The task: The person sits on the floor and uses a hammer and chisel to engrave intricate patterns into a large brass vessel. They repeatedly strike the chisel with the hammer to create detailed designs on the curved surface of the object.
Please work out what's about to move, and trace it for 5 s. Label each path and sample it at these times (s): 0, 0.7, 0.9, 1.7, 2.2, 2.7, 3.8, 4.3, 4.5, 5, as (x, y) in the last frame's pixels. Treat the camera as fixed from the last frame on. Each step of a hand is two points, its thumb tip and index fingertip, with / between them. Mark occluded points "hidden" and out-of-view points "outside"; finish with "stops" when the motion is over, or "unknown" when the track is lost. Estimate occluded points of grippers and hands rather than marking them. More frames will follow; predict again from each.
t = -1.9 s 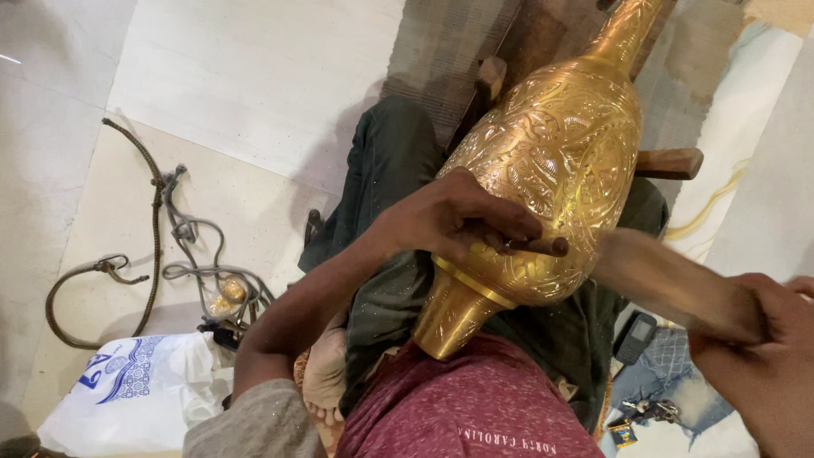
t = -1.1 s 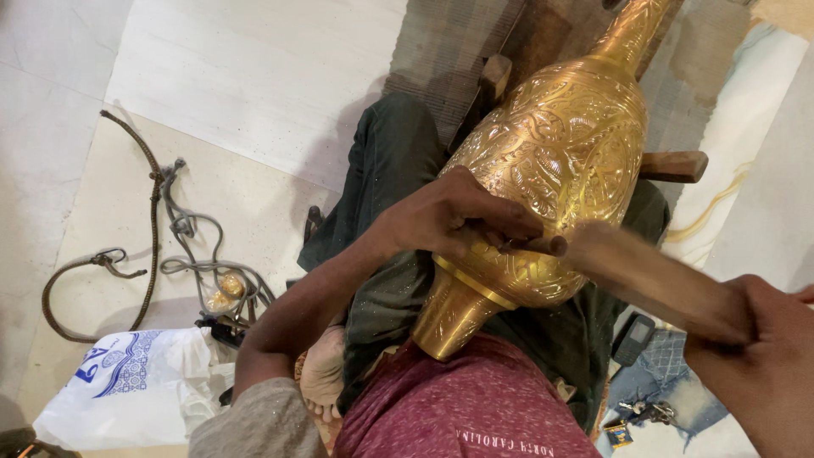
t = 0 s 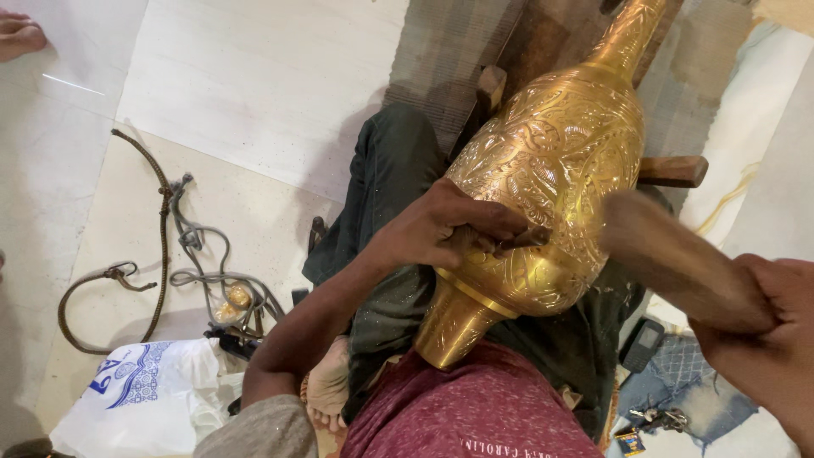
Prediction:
small metal chisel: (524, 239) (492, 196) (493, 195) (486, 192) (493, 197) (492, 195) (491, 196) (494, 201) stops
wooden stick mallet: (687, 265) (653, 253) (647, 253) (607, 196) (604, 183) (611, 174) (585, 160) (569, 174) (572, 170) (572, 178)
left hand: (474, 256)/(527, 216) (492, 229)/(490, 184) (493, 230)/(493, 185) (483, 224)/(491, 180) (484, 223)/(492, 183) (486, 220)/(488, 178) (476, 230)/(484, 179) (481, 232)/(494, 186) (482, 223)/(493, 192) (470, 238)/(492, 186)
right hand: (698, 328)/(707, 305) (615, 306)/(630, 273) (604, 312)/(610, 261) (656, 272)/(646, 189) (681, 253)/(644, 177) (700, 243)/(653, 157) (677, 226)/(629, 134) (665, 241)/(617, 158) (679, 240)/(622, 158) (649, 243)/(612, 148)

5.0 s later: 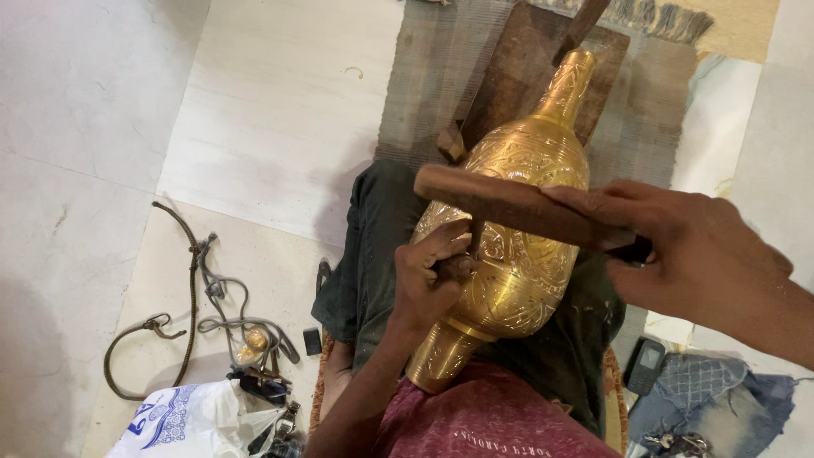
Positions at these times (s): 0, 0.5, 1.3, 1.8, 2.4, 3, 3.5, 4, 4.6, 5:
wooden stick mallet: (534, 211) (552, 179) (541, 212) (549, 201) (551, 218) (580, 205) (597, 227) (602, 218) (616, 191) (611, 189)
left hand: (456, 271)/(469, 223) (459, 267)/(465, 222) (457, 264)/(468, 226) (453, 271)/(469, 227) (464, 263)/(470, 228) (465, 254)/(470, 226) (463, 269)/(471, 223) (460, 272)/(473, 230) (460, 271)/(470, 227) (462, 259)/(470, 229)
right hand: (610, 265)/(564, 183) (608, 257)/(572, 162) (653, 270)/(590, 201) (618, 262)/(592, 183) (633, 272)/(581, 196) (630, 268)/(596, 176) (670, 286)/(626, 208) (658, 279)/(621, 185) (646, 259)/(628, 173) (624, 245)/(609, 150)

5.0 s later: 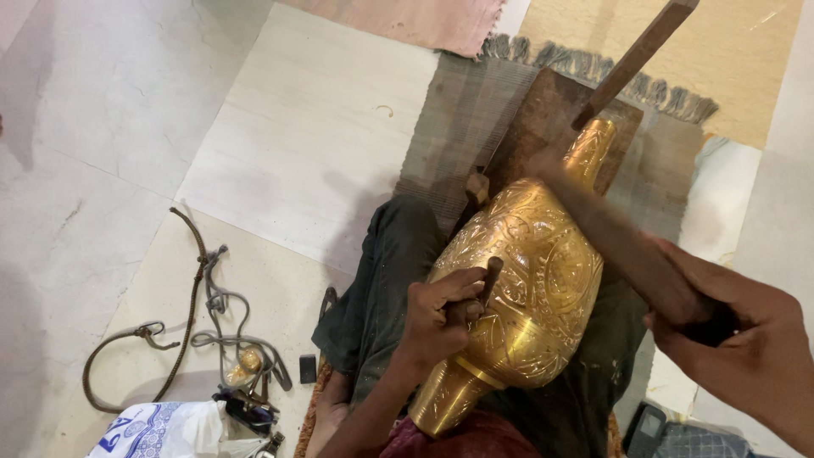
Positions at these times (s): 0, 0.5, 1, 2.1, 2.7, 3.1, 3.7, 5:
small metal chisel: (488, 282) (489, 278) (489, 281) (489, 282) (491, 281) (490, 282) (489, 286) (443, 266)
wooden stick mallet: (632, 249) (624, 258) (634, 245) (621, 247) (590, 272) (595, 274) (620, 256) (719, 269)
left hand: (473, 301)/(485, 272) (467, 312)/(481, 267) (464, 320)/(481, 266) (472, 308)/(483, 270) (469, 308)/(486, 269) (474, 303)/(483, 276) (471, 303)/(488, 270) (457, 286)/(446, 260)
right hand: (641, 305)/(632, 213) (660, 320)/(628, 233) (660, 315)/(647, 229) (668, 328)/(642, 248) (671, 335)/(623, 252) (680, 338)/(640, 280) (676, 326)/(641, 242) (667, 320)/(663, 261)

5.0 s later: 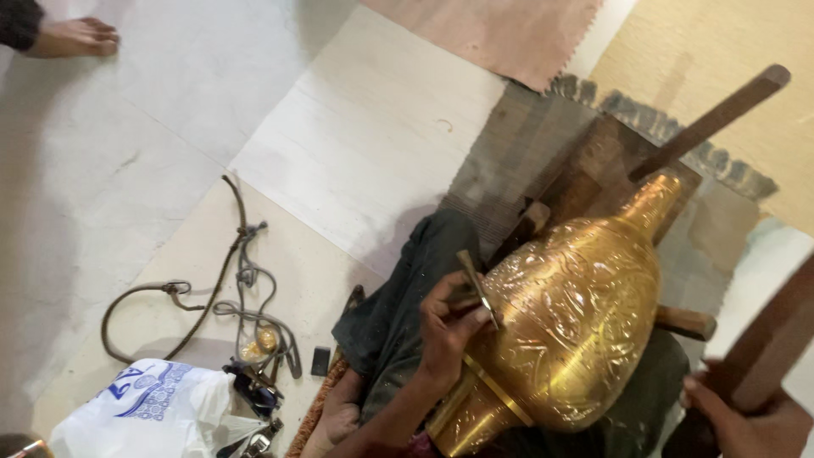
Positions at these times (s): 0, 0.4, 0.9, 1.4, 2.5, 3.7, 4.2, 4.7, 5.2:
small metal chisel: (478, 288) (526, 347) (531, 355) (446, 278) (513, 312) (524, 335) stops
wooden stick mallet: (763, 350) (700, 409) (686, 429) (691, 431) (649, 441) (567, 308) (560, 302) (554, 301) (541, 298)
left hand: (489, 311)/(482, 282) (527, 361)/(525, 331) (539, 366)/(533, 335) (457, 284)/(452, 261) (501, 339)/(517, 303) (502, 346)/(524, 316) (504, 342)/(524, 312) (506, 342)/(526, 308) (514, 337)/(527, 309)
right hand: (697, 391)/(702, 330) (645, 379)/(662, 361) (626, 411)/(623, 400) (631, 413)/(636, 407) (573, 437)/(600, 427) (677, 399)/(663, 347) (677, 388)/(651, 319) (678, 383)/(663, 338) (658, 381)/(645, 339)

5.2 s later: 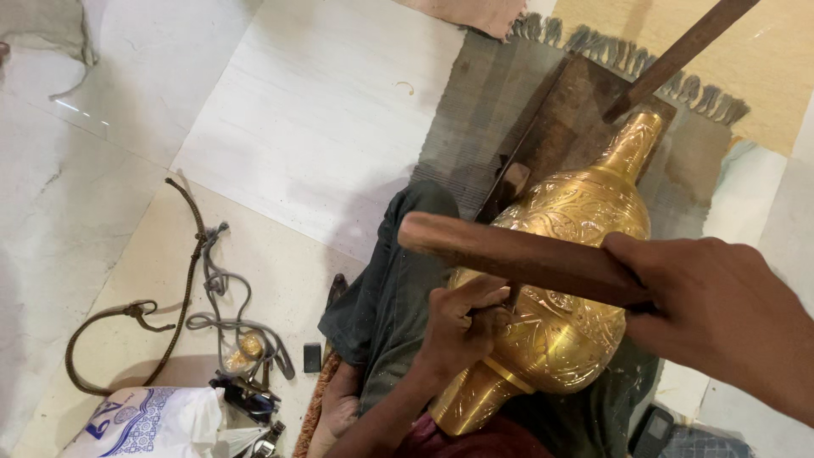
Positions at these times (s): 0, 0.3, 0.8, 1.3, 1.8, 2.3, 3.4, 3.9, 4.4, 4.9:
wooden stick mallet: (528, 260) (547, 213) (543, 216) (531, 265) (521, 255) (531, 213) (507, 204) (498, 201) (504, 264) (485, 237)
left hand: (506, 303)/(515, 274) (497, 308)/(512, 276) (499, 307)/(509, 280) (493, 307)/(509, 284) (497, 303)/(509, 274) (492, 302)/(511, 275) (495, 309)/(502, 281) (491, 310)/(498, 280) (486, 305)/(497, 278) (488, 309)/(504, 287)
right hand: (652, 326)/(635, 285) (626, 307)/(621, 261) (628, 316)/(618, 275) (641, 325)/(620, 271) (637, 314)/(622, 265) (631, 302)/(615, 251) (604, 300)/(600, 270) (608, 306)/(602, 264) (636, 317)/(625, 274) (591, 306)/(583, 252)

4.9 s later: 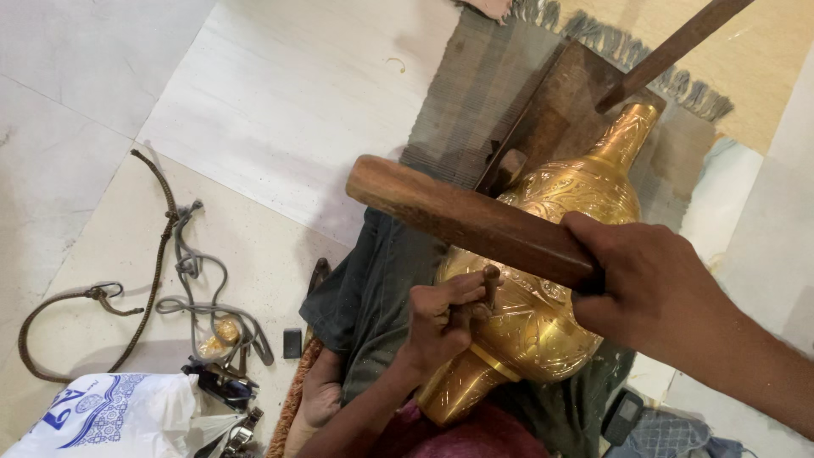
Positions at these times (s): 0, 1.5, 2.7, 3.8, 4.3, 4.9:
small metal chisel: (491, 289) (479, 292) (487, 293) (480, 314) (477, 316) (405, 244)
wooden stick mallet: (476, 224) (480, 223) (477, 215) (479, 280) (478, 283) (734, 367)
left hand: (474, 296)/(491, 275) (468, 294)/(484, 276) (466, 302)/(485, 280) (468, 304)/(484, 303) (464, 303)/(481, 301) (426, 265)/(415, 240)
right hand: (580, 296)/(574, 242) (596, 287)/(594, 248) (598, 296)/(590, 250) (610, 329)/(606, 288) (599, 325)/(602, 289) outside/(527, 457)

